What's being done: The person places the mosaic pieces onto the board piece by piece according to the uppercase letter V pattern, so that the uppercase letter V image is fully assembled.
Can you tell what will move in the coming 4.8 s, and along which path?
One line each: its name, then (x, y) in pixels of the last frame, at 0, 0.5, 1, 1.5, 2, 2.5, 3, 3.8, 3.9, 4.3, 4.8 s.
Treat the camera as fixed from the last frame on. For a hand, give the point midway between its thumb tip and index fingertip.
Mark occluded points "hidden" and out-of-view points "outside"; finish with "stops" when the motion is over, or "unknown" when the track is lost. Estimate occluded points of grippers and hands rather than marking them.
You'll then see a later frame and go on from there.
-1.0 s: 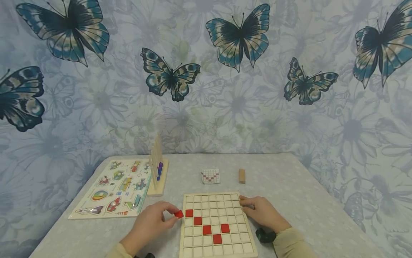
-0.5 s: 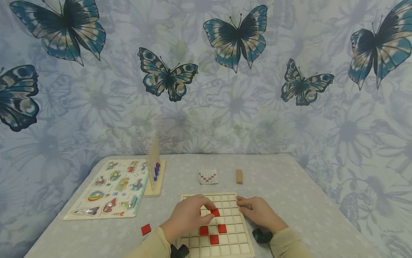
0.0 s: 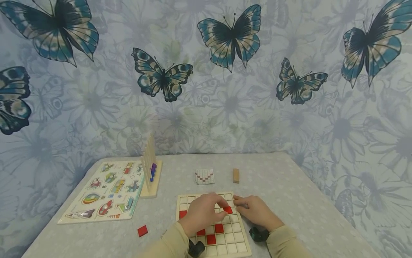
red square mosaic tile: (228, 210) (227, 218) stops
left hand: (221, 212) (222, 220) (222, 221) (221, 221) (222, 221) (217, 215) (153, 219) (138, 231) (138, 231) (137, 231) (136, 229)

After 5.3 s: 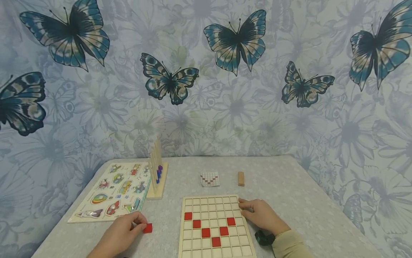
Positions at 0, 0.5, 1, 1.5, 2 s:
red square mosaic tile: (147, 228) (158, 221) (203, 206) (231, 207) (238, 212)
left hand: (142, 226) (152, 219) (197, 203) (225, 204) (231, 208)

